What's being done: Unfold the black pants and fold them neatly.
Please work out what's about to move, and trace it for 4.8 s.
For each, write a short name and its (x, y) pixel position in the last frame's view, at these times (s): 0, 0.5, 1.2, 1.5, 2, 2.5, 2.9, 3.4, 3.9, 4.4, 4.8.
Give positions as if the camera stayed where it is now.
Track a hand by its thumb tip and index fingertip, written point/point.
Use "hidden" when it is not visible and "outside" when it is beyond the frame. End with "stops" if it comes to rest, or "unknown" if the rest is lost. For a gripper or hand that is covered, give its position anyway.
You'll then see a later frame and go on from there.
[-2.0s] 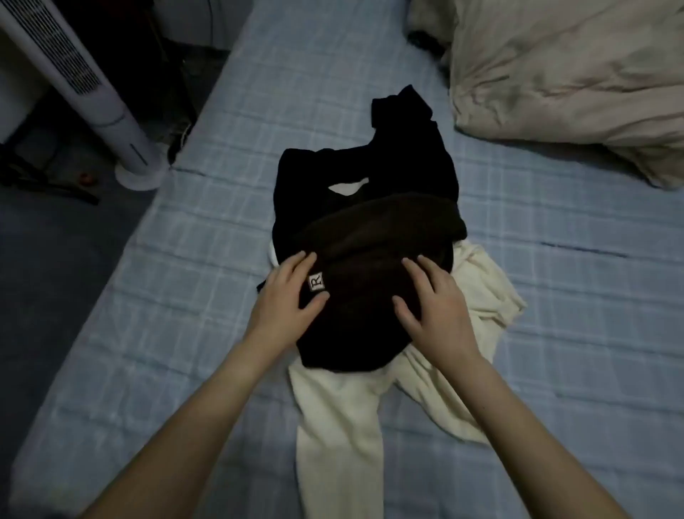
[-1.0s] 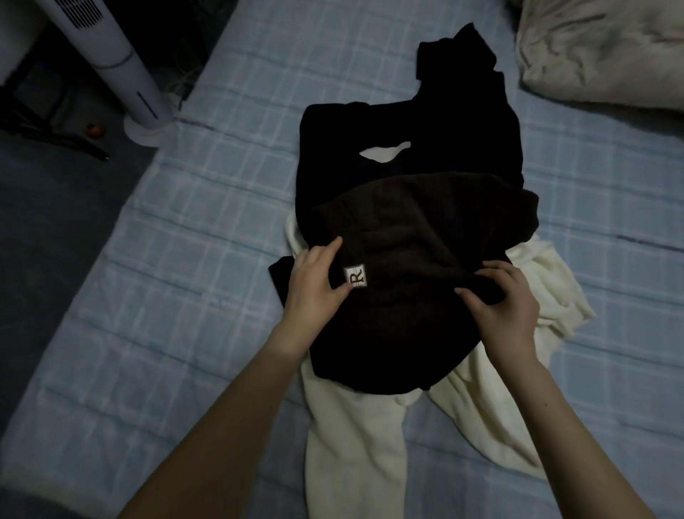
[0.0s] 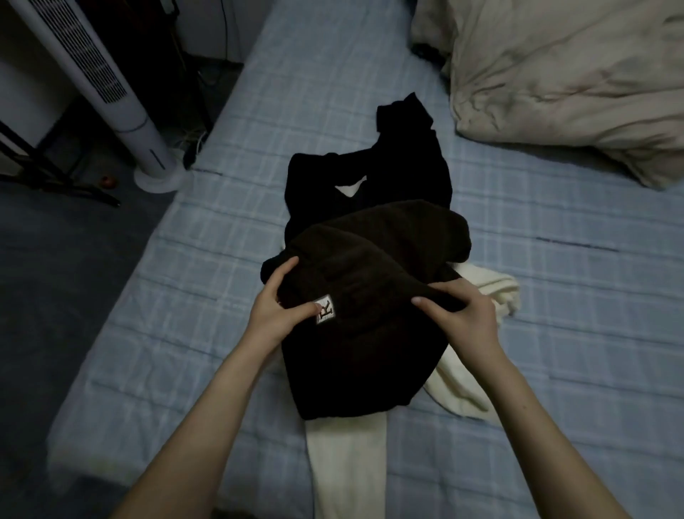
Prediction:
black pants with R label: (369, 305) (452, 396) hidden outside outside hidden outside outside outside outside outside
cream sweatshirt: (444, 375) (497, 454) (358, 515) (339, 482) (413, 417) stops
left hand: (320, 308)/(302, 257) (358, 331)/(318, 213) unknown
right hand: (412, 299)/(419, 289) (583, 280)/(622, 278) unknown

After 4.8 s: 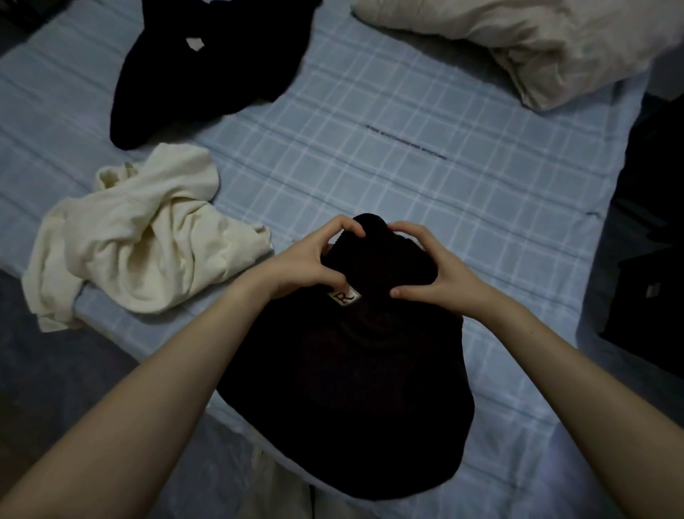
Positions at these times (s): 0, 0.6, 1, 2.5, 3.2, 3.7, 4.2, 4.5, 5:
black pants with R label: (358, 364) (406, 356) (423, 348) (411, 242) (411, 265) (425, 294) (423, 299) (424, 296) (420, 325)
left hand: (344, 288)/(362, 240) (354, 279)/(313, 254) (374, 286)/(365, 250) (401, 224)/(407, 205) (394, 340)/(393, 309) (420, 376)/(418, 333) (405, 404)/(405, 360) (404, 394)/(399, 367) (402, 436)/(395, 389)
right hand: (390, 290)/(390, 227) (466, 284)/(482, 235) (487, 290)/(516, 238) (435, 245)/(446, 224) (416, 355)/(437, 335) (440, 377)/(460, 363) (418, 417)/(435, 386) (432, 418)/(447, 390) (418, 443)/(441, 408)

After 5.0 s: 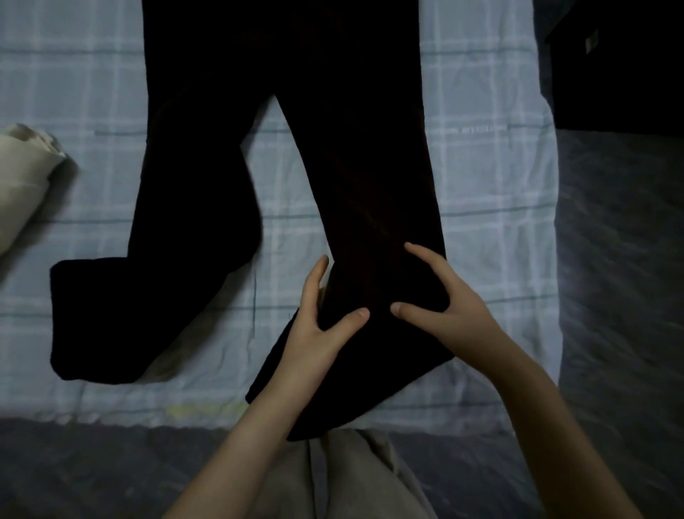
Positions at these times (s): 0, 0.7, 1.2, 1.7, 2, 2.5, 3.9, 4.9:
black pants with R label: (321, 134) (322, 176) (344, 193) (354, 207) (346, 199) (340, 208) (397, 238) (385, 210)
left hand: (368, 308)/(333, 254) (381, 391)/(341, 320) (394, 399)/(361, 351) (344, 380)/(354, 387) (388, 364)/(363, 354) (337, 363)/(320, 358) (407, 397)/(389, 342) (397, 324)/(381, 282)
right hand: (394, 306)/(407, 245) (414, 383)/(431, 320) (436, 399)/(436, 351) (451, 378)/(447, 346) (434, 373)/(440, 333) (408, 366)/(417, 310) (496, 404)/(500, 347) (427, 327)/(428, 287)

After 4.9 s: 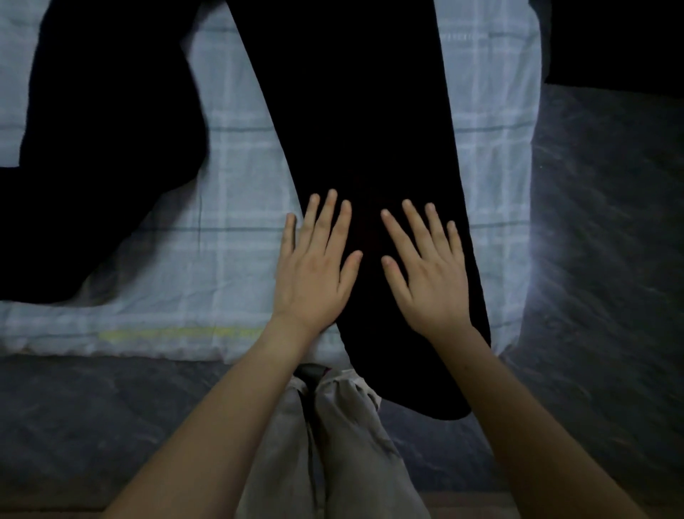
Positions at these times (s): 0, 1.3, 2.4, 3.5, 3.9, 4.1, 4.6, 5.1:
black pants with R label: (342, 118) outside outside (67, 121) (68, 117) (44, 99) (47, 55) (45, 18)
left hand: (355, 251)/(340, 206) (40, 195)/(38, 155) outside (18, 316)/outside (33, 334)/(13, 272) outside (11, 164)/(12, 115) (16, 118)/(17, 37)
right hand: (388, 254)/(391, 211) (33, 198)/(81, 148) (121, 218)/(136, 176) (101, 332)/(126, 282) (99, 350)/(123, 288) (108, 317)/(125, 274) outside/(15, 183) (26, 268)/(14, 223)

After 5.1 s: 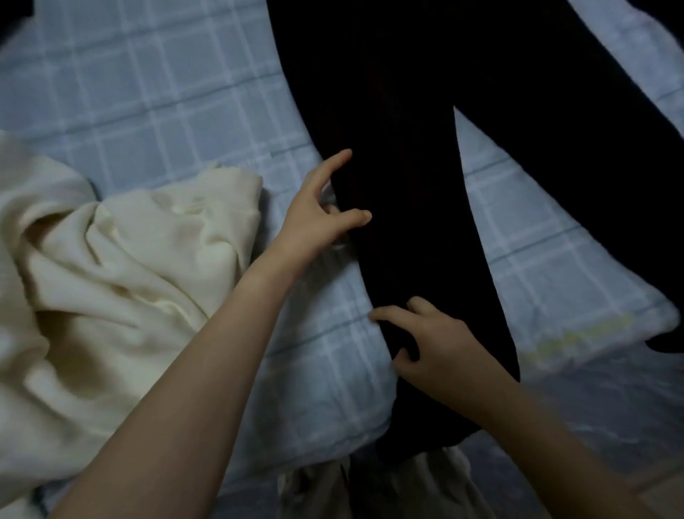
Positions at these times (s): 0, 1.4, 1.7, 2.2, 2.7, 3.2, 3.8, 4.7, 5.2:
black pants with R label: (417, 123) (597, 111) (628, 88) (651, 139) (657, 153) (652, 136) (576, 91) (519, 43) (464, 25)
left hand: (365, 216)/(350, 153) (662, 100)/(628, 51) (680, 107)/(661, 55) outside outside outside (604, 138)/(592, 107) (505, 13)/outside outside
right hand: (398, 345)/(367, 311) outside outside outside outside outside (674, 183)/(671, 156) (545, 3)/outside outside

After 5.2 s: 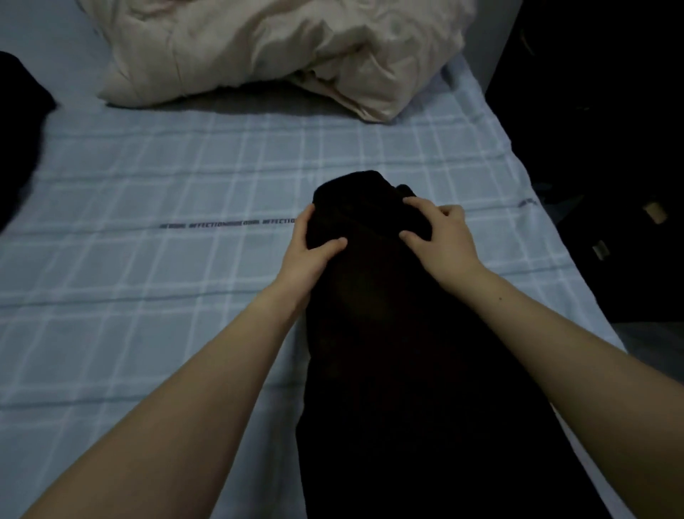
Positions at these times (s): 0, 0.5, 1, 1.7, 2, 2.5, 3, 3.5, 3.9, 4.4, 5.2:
black pants with R label: (411, 380) (420, 360) (438, 410) outside outside outside outside hidden hidden (460, 495) (452, 444)
left hand: (348, 241)/(323, 205) (374, 228)/(349, 188) (401, 274)/(393, 237) outside outside outside unknown
right hand: (401, 233)/(403, 201) (444, 217)/(450, 189) (428, 274)/(427, 240) outside outside outside unknown

